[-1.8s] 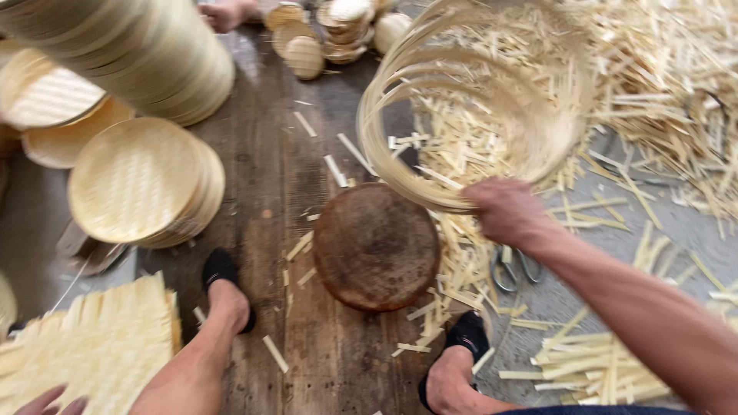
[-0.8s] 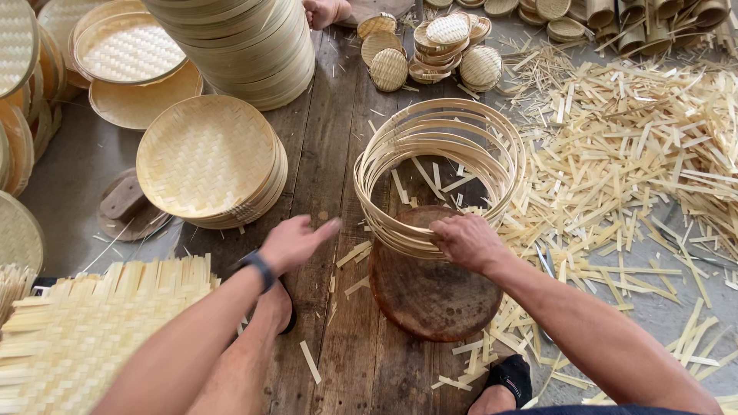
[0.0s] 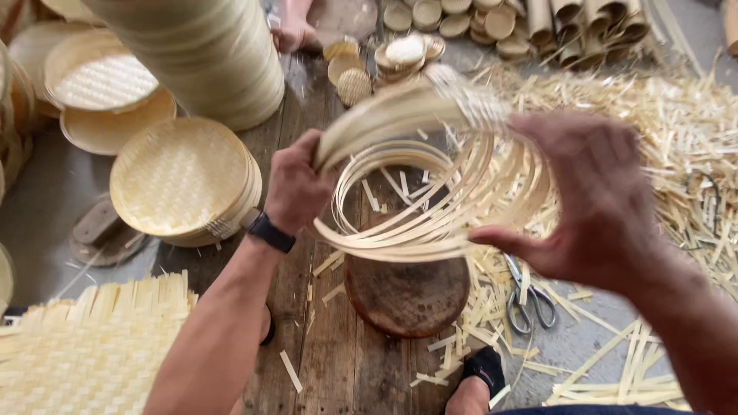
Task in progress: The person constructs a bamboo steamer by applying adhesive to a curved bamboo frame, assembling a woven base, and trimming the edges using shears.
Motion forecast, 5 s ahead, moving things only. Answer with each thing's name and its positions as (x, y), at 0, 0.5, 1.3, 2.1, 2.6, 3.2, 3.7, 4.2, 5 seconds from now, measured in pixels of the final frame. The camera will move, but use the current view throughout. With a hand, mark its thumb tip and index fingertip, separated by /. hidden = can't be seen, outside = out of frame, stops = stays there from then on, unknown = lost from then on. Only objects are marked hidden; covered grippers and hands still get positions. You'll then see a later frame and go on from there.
larger bunch of bamboo hoops: (429, 167) (440, 296) (527, 308) (587, 296) (615, 311) (607, 323) (625, 343) (604, 334) (639, 328)
left hand: (340, 156)/(339, 148) (410, 157)/(424, 129) (547, 334)/(543, 307) (624, 323)/(618, 288) (630, 358)/(632, 320) (621, 364)/(602, 341) (603, 323)/(614, 315) (571, 250)/(620, 258) (588, 380)/(568, 324)
right hand: (479, 242)/(518, 131) (481, 353)/(458, 336) (569, 262)/(547, 292) (629, 302)/(610, 290) (659, 338)/(637, 321) (604, 348)/(605, 338) (634, 351)/(621, 334) (592, 371)/(579, 357) (628, 358)/(622, 343)

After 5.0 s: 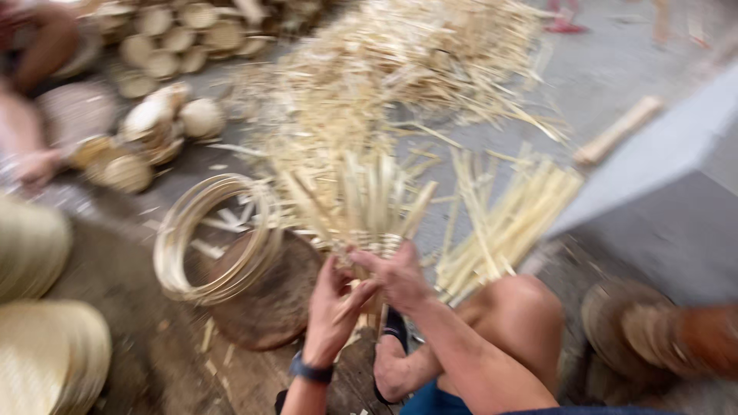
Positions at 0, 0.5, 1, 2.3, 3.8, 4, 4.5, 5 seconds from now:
larger bunch of bamboo hoops: (367, 225) (363, 223) (369, 222) (365, 228) (366, 228) (377, 230) stops
small white glue bottle with red nozzle: hidden outside outside (407, 271) (426, 264) (420, 262) (414, 255) (428, 247)
left hand: (368, 285)/(345, 254) (369, 302)/(374, 301) (374, 281)/(374, 306) (358, 293)/(381, 306) (390, 302)/(390, 303) (394, 310)/(395, 308) (397, 317)/(396, 314) (397, 317)/(397, 313)
right hand: (357, 258)/(354, 248) (368, 257)/(376, 263) outside (375, 276)/(375, 264) (423, 278)/(420, 248) (419, 271)/(411, 248) (407, 265)/(401, 252) (423, 254)/(415, 243)

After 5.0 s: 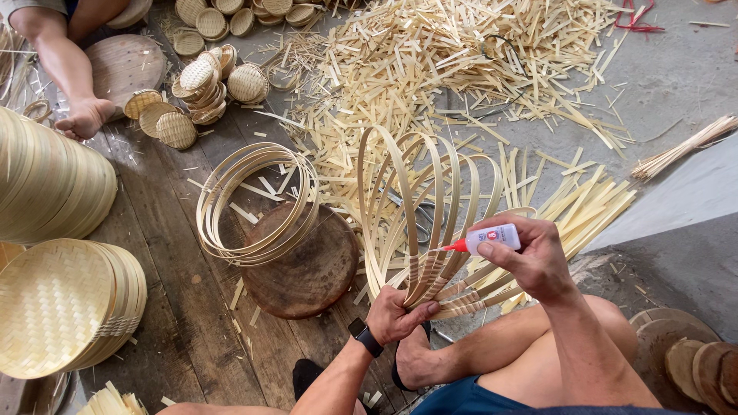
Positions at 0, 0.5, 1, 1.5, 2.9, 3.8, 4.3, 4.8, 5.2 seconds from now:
larger bunch of bamboo hoops: (429, 221) (429, 222) (430, 220) (427, 217) (421, 217) (418, 218) (415, 218) stops
small white glue bottle with red nozzle: (488, 240) (484, 244) (469, 244) (490, 244) (482, 257) (505, 250) (502, 257) (514, 262) (521, 259)
left hand: (436, 307)/(434, 304) (435, 306)/(431, 305) (436, 307)/(434, 303) (434, 300)/(435, 297) (428, 291)/(425, 297) (422, 287)/(419, 300) (420, 284)/(418, 299) (416, 283)/(414, 302) (413, 282)/(413, 300)
right hand: (481, 246)/(472, 235) (476, 251)/(470, 242) (463, 250)/(456, 240) (481, 251)/(475, 242) (473, 265)/(468, 251) (499, 254)/(492, 247) (494, 262)/(491, 252) (506, 265)/(501, 255) (516, 262)/(507, 253)

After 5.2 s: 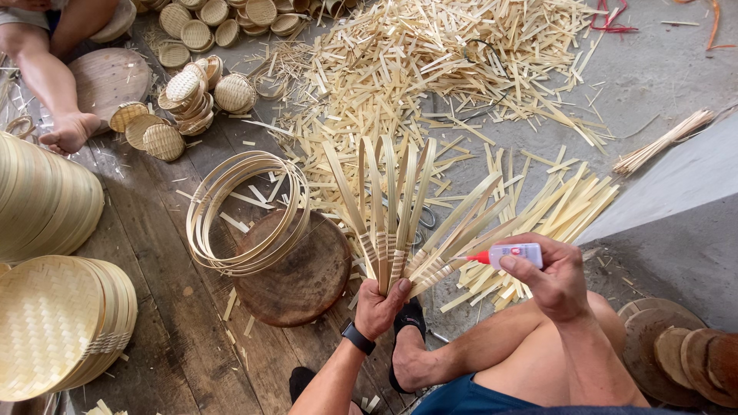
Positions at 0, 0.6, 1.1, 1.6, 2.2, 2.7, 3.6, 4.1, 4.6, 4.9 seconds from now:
larger bunch of bamboo hoops: (400, 219) (398, 218) (378, 212) (414, 197) (443, 186) (547, 149) (538, 204) stops
smaller bunch of bamboo hoops: (248, 213) (248, 213) (248, 213) (248, 213) (248, 213) (248, 213) (265, 202) (286, 258) (306, 194) (294, 196)
small white glue bottle with red nozzle: (510, 256) (505, 262) (636, 268) (583, 359) (606, 346) stops
left hand: (405, 282)/(406, 300) (401, 280)/(405, 296) (381, 274)/(388, 284) (397, 221)/(411, 237) (460, 192)/(467, 203) (458, 217)/(432, 186) (185, 224)/(181, 214) (240, 182)/(239, 170) (336, 251)/(333, 237) (326, 253)/(328, 241)
right hand: (504, 259)/(496, 251) (502, 264)/(497, 256) (624, 284)/(644, 251) (564, 360)/(584, 358) (502, 333)/(529, 295) (510, 233)/(510, 231) (445, 211)/(458, 168) (353, 290)/(329, 288) (291, 203)/(279, 207) (312, 234)/(305, 231)

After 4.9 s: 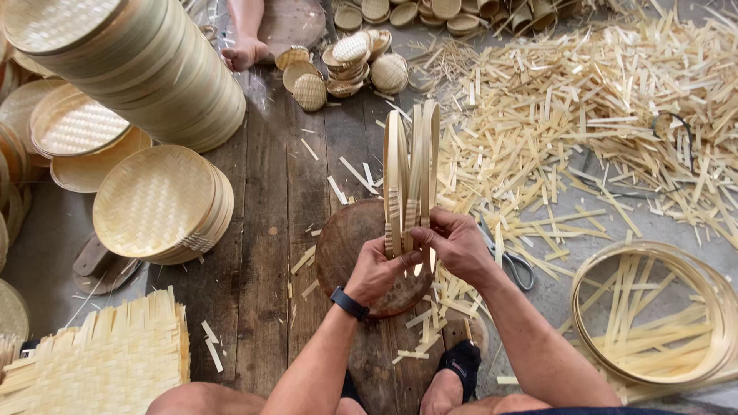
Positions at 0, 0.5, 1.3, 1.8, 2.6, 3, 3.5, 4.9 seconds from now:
smaller bunch of bamboo hoops: (411, 187) (415, 192) (435, 209) (426, 210) (432, 195) (402, 183) (404, 168) (442, 196)
small white glue bottle with red nozzle: outside outside outside outside outside outside outside (464, 241)
left hand: (418, 254)/(423, 243) (418, 256)/(421, 248) (416, 256)/(414, 247) (400, 246)/(416, 233) (432, 277)/(439, 283) (414, 270)/(416, 277) (404, 258)/(406, 260) (420, 300)/(427, 284)
right hand: (415, 232)/(408, 225) (430, 226)/(425, 217) (433, 227)/(433, 227) (413, 240)/(410, 229) (435, 251)/(432, 241) (499, 322)/(491, 323) outside (464, 250)/(460, 232)

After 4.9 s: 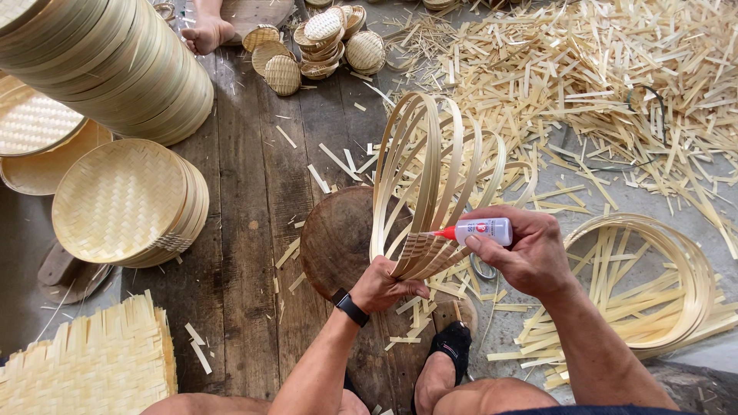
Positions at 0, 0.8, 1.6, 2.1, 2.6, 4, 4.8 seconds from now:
smaller bunch of bamboo hoops: (438, 187) (440, 186) (440, 189) (438, 189) (437, 190) (422, 190) (423, 189)
small white glue bottle with red nozzle: (477, 232) (499, 225) (497, 229) (505, 227) (502, 227) (505, 238) (519, 243)
left hand: (424, 292)/(430, 275) (423, 291)/(426, 280) (422, 287)/(427, 274) (421, 285)/(425, 274) (420, 287)/(423, 273) (415, 287)/(417, 258) (419, 288)/(418, 269)
right hand: (471, 240)/(465, 222) (490, 228)/(483, 214) (486, 234)/(480, 220) (493, 232)/(487, 220) (489, 231)/(484, 217) (493, 244)/(489, 228) (503, 248)/(497, 233)

